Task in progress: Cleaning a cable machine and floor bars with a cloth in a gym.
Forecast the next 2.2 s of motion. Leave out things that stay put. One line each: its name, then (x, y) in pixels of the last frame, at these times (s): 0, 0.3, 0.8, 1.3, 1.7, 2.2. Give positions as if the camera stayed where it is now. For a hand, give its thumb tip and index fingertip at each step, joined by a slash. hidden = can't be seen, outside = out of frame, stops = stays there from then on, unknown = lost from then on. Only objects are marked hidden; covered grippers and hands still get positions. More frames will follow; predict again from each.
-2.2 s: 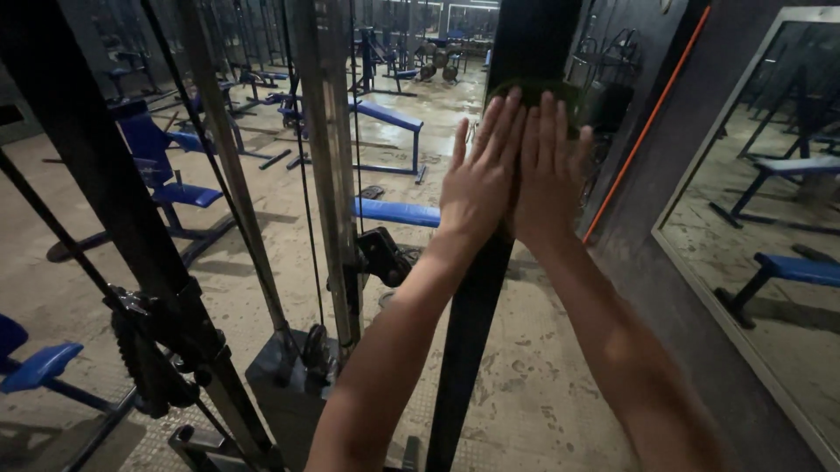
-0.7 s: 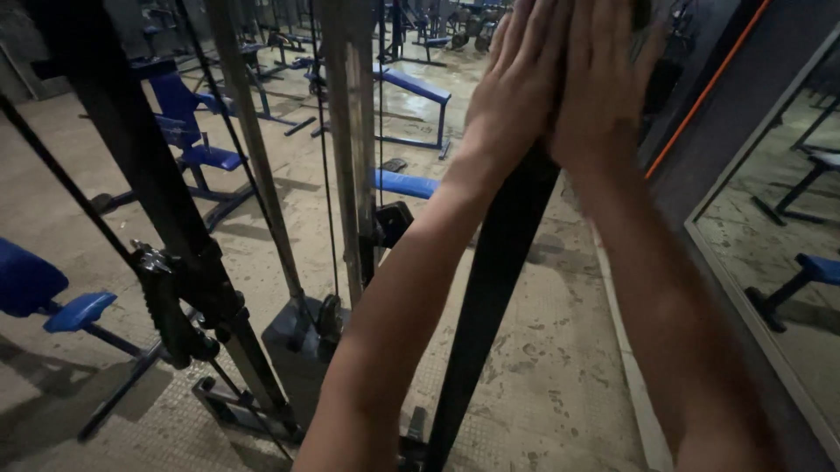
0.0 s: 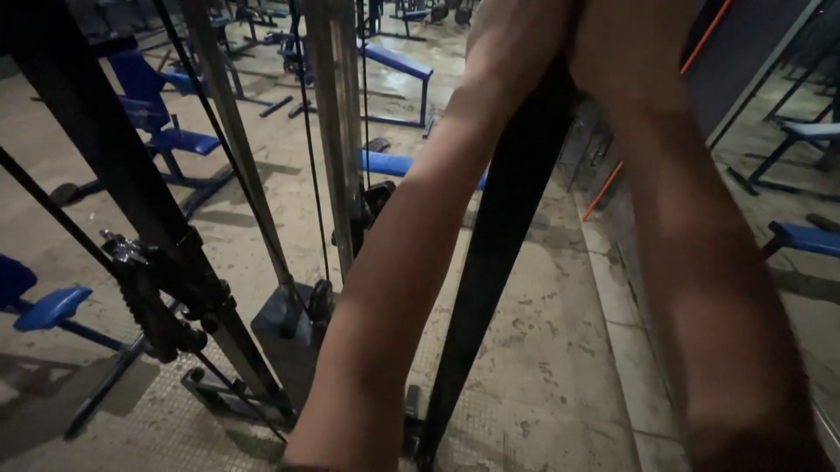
green cleaning cloth: hidden hidden hidden (543, 42) (528, 73) (514, 130)
left hand: (559, 19)/(559, 9) (539, 65)/outside (526, 69)/(537, 8) (503, 113)/(521, 55) (498, 131)/(508, 81) (487, 175)/(495, 134)
right hand: (584, 52)/outside (566, 56)/outside (536, 62)/outside (519, 106)/(540, 51) (510, 124)/(529, 75) (498, 173)/(515, 129)

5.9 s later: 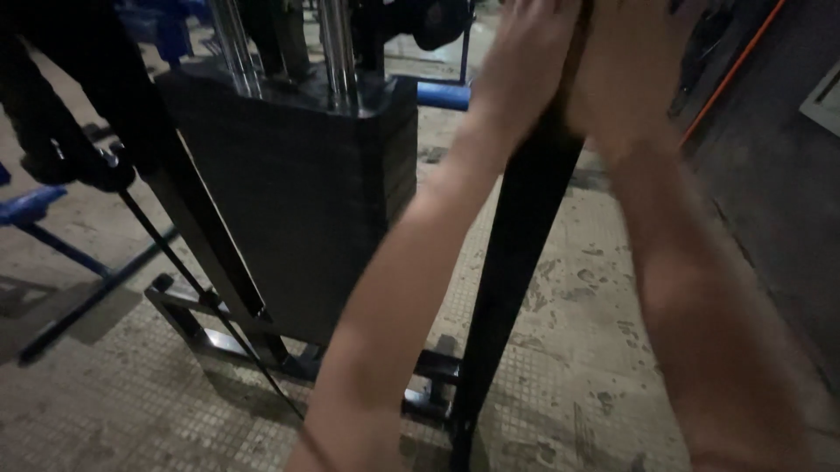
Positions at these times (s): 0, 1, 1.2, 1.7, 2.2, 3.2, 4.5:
green cleaning cloth: (572, 63) (574, 114) (617, 23) (640, 35) (611, 81) (560, 176) (559, 181)
left hand: (558, 29)/outside (574, 40)/(586, 13) (560, 91)/(579, 35) (567, 104)/(587, 46) (560, 150)/(585, 99) (536, 219)/(546, 181) (529, 235)/(540, 188)
right hand: (573, 59)/outside (573, 46)/outside (557, 89)/(598, 28) (569, 98)/(614, 33) (562, 160)/(609, 102) (538, 208)/(560, 175) (530, 221)/(556, 183)

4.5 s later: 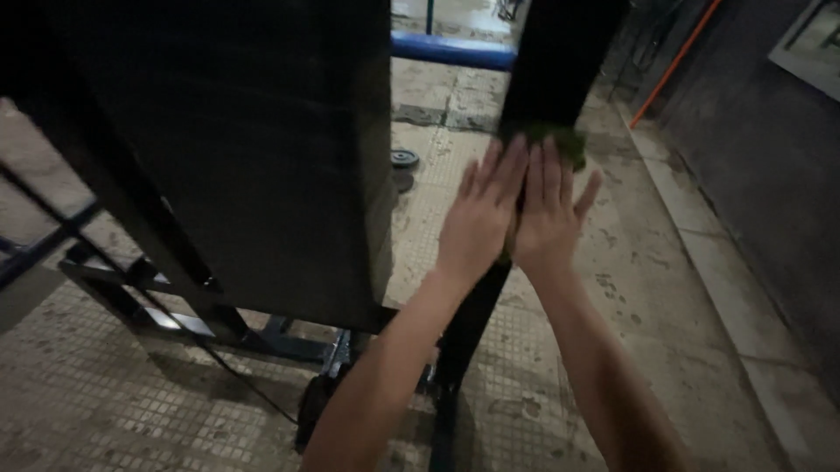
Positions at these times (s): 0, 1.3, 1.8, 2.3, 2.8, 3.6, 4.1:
green cleaning cloth: (539, 147) (519, 204) (505, 235) (503, 238) (479, 305) (483, 279) (470, 328)
left hand: (510, 203)/(520, 154) (502, 248)/(504, 211) (482, 275)/(493, 242) (478, 281)/(485, 250) (459, 328)/(456, 300) (463, 320)/(470, 291) (447, 356)/(460, 330)
right hand: (510, 189)/(536, 149) (500, 240)/(522, 205) (492, 269)/(501, 240) (482, 269)/(493, 244) (467, 325)/(462, 304) (472, 305)/(486, 282) (458, 345)/(469, 325)

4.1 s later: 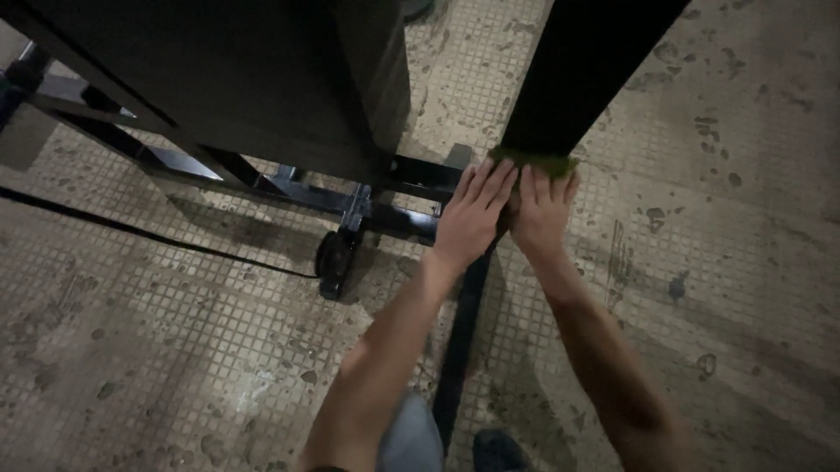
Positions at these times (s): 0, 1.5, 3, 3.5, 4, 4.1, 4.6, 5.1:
green cleaning cloth: (529, 168) (508, 195) (459, 301) (462, 285) (461, 282) (462, 283) (468, 292) (459, 328)
left hand: (496, 204)/(518, 173) (512, 264)/(506, 211) (483, 329)/(478, 327) (482, 311)/(465, 285) (482, 306)/(467, 283) (482, 313)/(465, 286) (482, 312)/(470, 288) (484, 345)/(464, 326)
right hand: (509, 189)/(526, 164) (501, 218)/(503, 191) (483, 314)/(463, 298) (486, 295)/(464, 276) (481, 300)/(463, 279) (481, 300)/(462, 277) (490, 299)/(469, 294) (488, 328)/(461, 328)

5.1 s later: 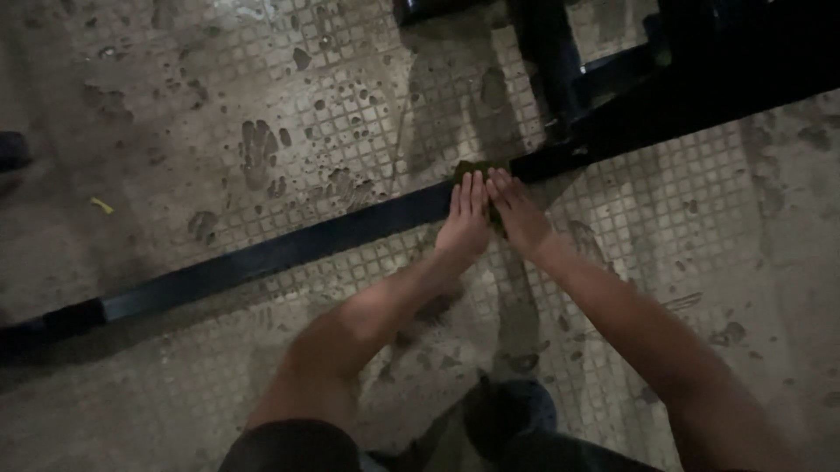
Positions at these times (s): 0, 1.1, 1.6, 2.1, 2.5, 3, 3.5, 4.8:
green cleaning cloth: (482, 180) (461, 168) (450, 167) (387, 189) (397, 170) (396, 151) (382, 160) (312, 185)
left hand: (482, 218)/(489, 183) (462, 201)/(463, 168) (447, 194)/(453, 162) (379, 211)/(388, 184) (398, 204)/(402, 173) (386, 188)/(391, 155) (370, 184)/(373, 153) (312, 222)/(306, 185)
right hand: (504, 210)/(485, 180) (495, 198)/(471, 164) (449, 200)/(453, 160) (410, 210)/(395, 180) (414, 191)/(398, 163) (408, 174)/(399, 142) (406, 186)/(397, 150) (341, 205)/(325, 178)

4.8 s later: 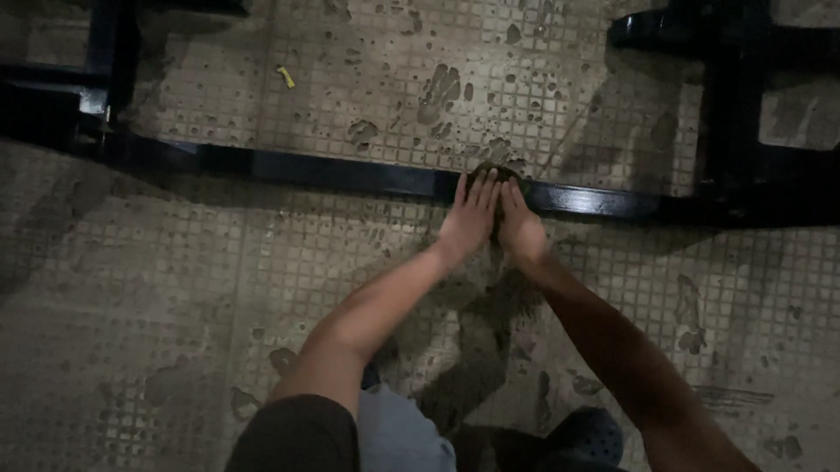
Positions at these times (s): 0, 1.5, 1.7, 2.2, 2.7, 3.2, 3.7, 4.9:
green cleaning cloth: (495, 182) (432, 172) (426, 170) (419, 163) (388, 155) (340, 154) (316, 151) (326, 140)
left hand: (480, 215)/(498, 181) (416, 204)/(428, 168) (406, 203)/(418, 170) (400, 203)/(411, 174) (370, 191)/(381, 159) (332, 201)/(335, 171) (308, 189)/(313, 155) (323, 179)/(332, 149)
right hand: (501, 211)/(506, 181) (443, 223)/(439, 171) (431, 211)/(430, 173) (421, 208)/(424, 163) (383, 197)/(387, 155) (344, 208)/(339, 153) (320, 195)/(319, 145) (321, 182)/(311, 135)

